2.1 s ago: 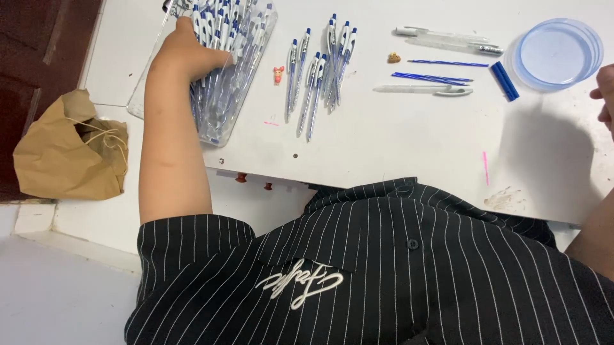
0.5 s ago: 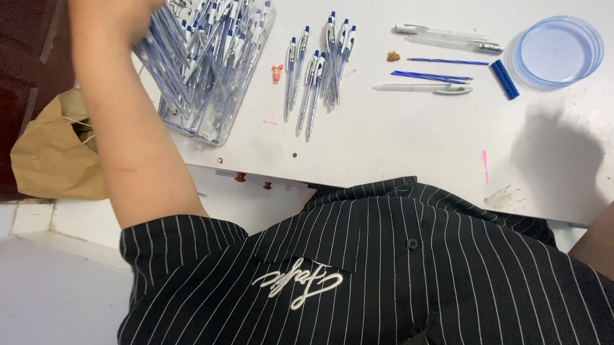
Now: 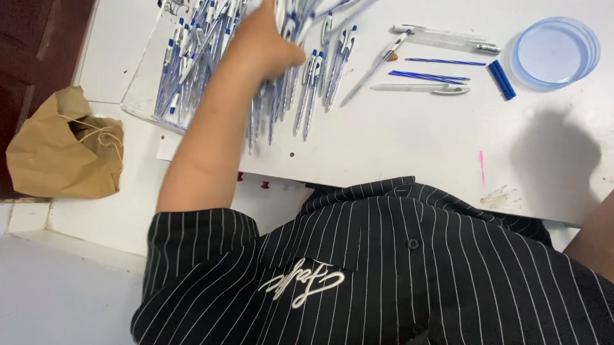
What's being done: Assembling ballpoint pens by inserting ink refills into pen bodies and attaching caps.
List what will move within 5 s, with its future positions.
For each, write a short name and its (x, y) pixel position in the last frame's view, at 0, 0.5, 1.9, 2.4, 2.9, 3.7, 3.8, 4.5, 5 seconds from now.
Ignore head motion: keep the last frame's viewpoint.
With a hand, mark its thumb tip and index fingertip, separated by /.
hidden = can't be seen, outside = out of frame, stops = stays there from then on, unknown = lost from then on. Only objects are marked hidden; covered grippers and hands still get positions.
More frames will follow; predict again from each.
bunch of blue and white pens: (278, 67) (279, 79) (287, 79) (281, 76) (282, 72) (294, 79) stops
blue and white ballpoint pen: (377, 65) (377, 65) (364, 135) (460, 93) (590, 37) outside (609, 58) outside outside
blue and white ballpoint pen: hidden (426, 9) (426, 9) hidden hidden outside (538, 7) (475, 53) (478, 58)
clear empty pen barrel: (421, 88) (421, 88) (424, 68) (413, 70) (413, 70) (463, 41) (470, 40) hidden hidden
left hand: (288, 57)/(273, 17) (290, 68)/(268, 31) (319, 79)/(297, 52) (349, 103)/(338, 61) (372, 85)/(360, 44) (447, 47)/(448, 35) (466, 37)/(467, 19) (467, 61)/(487, 40) (479, 67)/(485, 35)

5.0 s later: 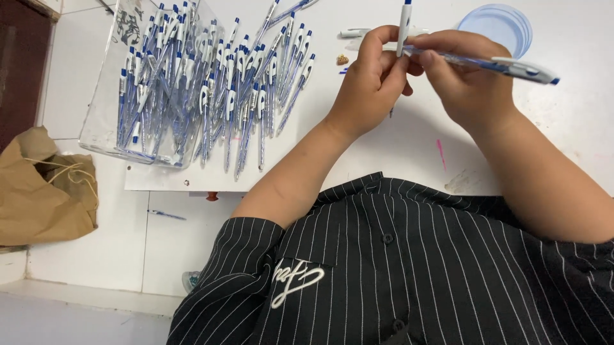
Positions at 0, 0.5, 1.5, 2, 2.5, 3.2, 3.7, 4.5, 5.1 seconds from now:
blue and white ballpoint pen: (482, 63) (484, 54) (493, 45) (479, 57) (487, 43) (469, 50) (491, 50) (509, 47) (522, 45)
blue and white ballpoint pen: (399, 56) (403, 92) (401, 75) (396, 72) (411, 101) (386, 83) (463, 37) (495, 46) (518, 54)
blue pen plunger cap: hidden hidden hidden hidden (442, 54) (449, 65) (454, 65) (464, 65) (464, 65)
blue ink refill: hidden hidden hidden hidden hidden hidden (420, 49) (399, 57) (392, 66)
left hand: (404, 63)/(404, 35) (400, 93)/(429, 39) (406, 76)/(413, 26) (401, 78)/(409, 24) (417, 99)/(436, 47) (378, 43)/(391, 29) (397, 49)/(405, 51) (390, 59)/(394, 57) (367, 73)/(373, 65)
right hand: (420, 56)/(417, 44) (440, 40)/(437, 31) (445, 38)/(436, 25) (427, 56)/(421, 42) (449, 33)/(448, 19) (443, 57)/(456, 18) (455, 39)/(447, 31) unknown

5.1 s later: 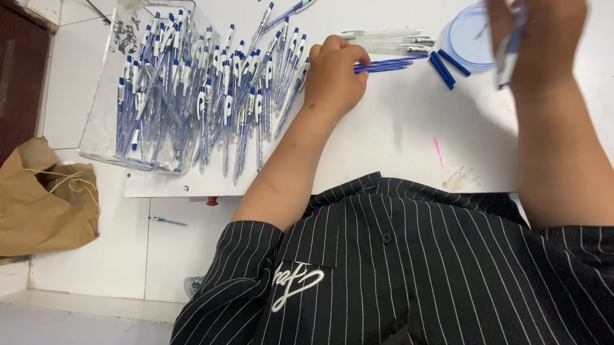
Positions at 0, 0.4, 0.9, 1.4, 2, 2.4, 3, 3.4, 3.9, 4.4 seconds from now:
blue and white ballpoint pen: (511, 40) (404, 88) (426, 70) (452, 53) (477, 56) (465, 65) (486, 48) (486, 53) (452, 84) (522, 28)
blue and white ballpoint pen: (504, 48) (378, 81) (408, 97) stops
blue and white ballpoint pen: hidden hidden hidden (281, 46) (376, 68) (384, 67) (389, 93) (380, 79) (380, 74) (388, 99)
blue pen plunger cap: hidden hidden hidden hidden hidden hidden (430, 48) (409, 23) (401, 19) (451, 29)
left hand: (360, 72)/(365, 64) (351, 73)/(355, 54) (277, 52)/(273, 50) (271, 54)/(272, 37) (374, 42)/(391, 25) (384, 47)/(397, 29) (398, 67)/(426, 52) (379, 53)/(405, 32) (381, 51)/(396, 25) (404, 65)/(427, 48)
right hand: (470, 10)/(481, 5) (387, 91)/(386, 72) (404, 71)/(412, 53) (432, 35)/(439, 21) (419, 65)/(416, 46) (406, 72)/(402, 55) (436, 38)/(428, 38) (465, 36)/(418, 45) (411, 72)/(399, 57) (472, 7)/(463, 10)

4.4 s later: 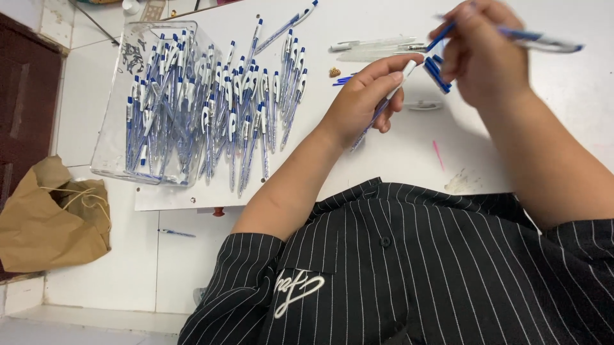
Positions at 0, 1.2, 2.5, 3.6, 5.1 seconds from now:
blue and white ballpoint pen: (511, 34) (505, 43) (513, 37) (412, 131) (459, 83)
blue and white ballpoint pen: (384, 105) (447, 34) (449, 46) (397, 121) (404, 127)
blue and white ballpoint pen: hidden hidden hidden (292, 64) (373, 72)
blue pen plunger cap: (440, 37) (439, 67) (439, 67) hidden hidden
blue ink refill: hidden (405, 57) (395, 50) (369, 75) hidden
left hand: (397, 73)/(419, 56) (384, 62)/(390, 63) (378, 59)/(382, 54) (298, 63)/(288, 51) (372, 73)/(392, 47)
right hand: (461, 15)/(453, 17) (462, 21)/(446, 27) (456, 24)/(445, 28) (385, 128)/(394, 103) (408, 83)/(396, 72)

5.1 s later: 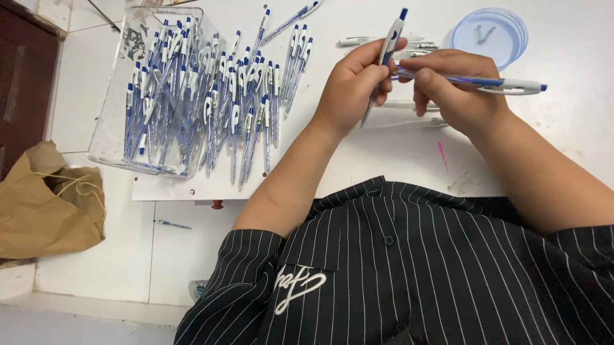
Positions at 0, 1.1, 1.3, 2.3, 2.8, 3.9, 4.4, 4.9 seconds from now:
blue and white ballpoint pen: (472, 81) (480, 70) (494, 61) (501, 66) (569, 23) (466, 68) (557, 27) (424, 101)
blue and white ballpoint pen: (384, 67) (400, 96) (406, 95) (393, 89) (395, 100) (388, 93) (387, 103) (374, 90)
blue pen plunger cap: hidden hidden (438, 60) (418, 33) (491, 18) (446, 76) (454, 68) (454, 68)
blue ink refill: hidden hidden hidden hidden (440, 42) (413, 28) (465, 30) (406, 92)
left hand: (383, 68)/(404, 42) (403, 99)/(426, 58) (401, 107)/(432, 61) (399, 94)/(414, 44) (402, 103)/(425, 49) (393, 90)/(403, 38) (395, 101)/(420, 49) (373, 55)/(389, 33)
right hand: (420, 79)/(407, 67) (436, 53)/(422, 42) (445, 42)/(441, 50) (456, 39)/(434, 38) outside (441, 59)/(443, 43) outside (404, 96)/(397, 71)

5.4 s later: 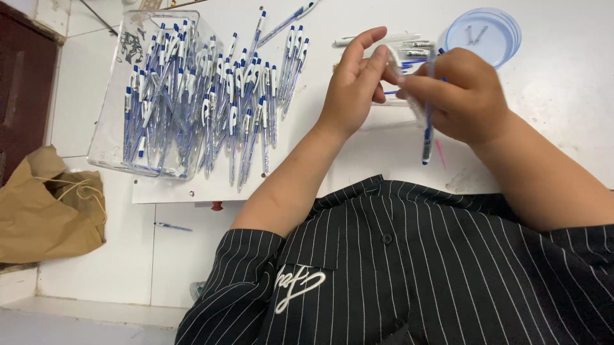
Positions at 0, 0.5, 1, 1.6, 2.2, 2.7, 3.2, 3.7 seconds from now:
blue and white ballpoint pen: (429, 105) (506, 42) (443, 111) (416, 115) (432, 99) (469, 91) (484, 83) (477, 82)
blue and white ballpoint pen: (405, 86) (493, 16) (417, 81) (378, 115) (406, 113) stops
blue and white ballpoint pen: hidden hidden hidden (300, 51) (300, 52) (390, 59) (401, 70) (392, 95)
left hand: (382, 53)/(386, 29) (390, 62)/(391, 42) (377, 86)/(383, 63) (297, 68)/(296, 62) (312, 57)/(298, 61) (385, 74)/(401, 40) (401, 81)/(405, 50) (393, 98)/(417, 48)
right hand: (404, 88)/(404, 85) outside/(499, 10) (415, 91)/(419, 78) (401, 102)/(398, 90) (406, 81)/(415, 73) (414, 83)/(414, 63) (417, 73)/(417, 61) (436, 55)/(425, 38)

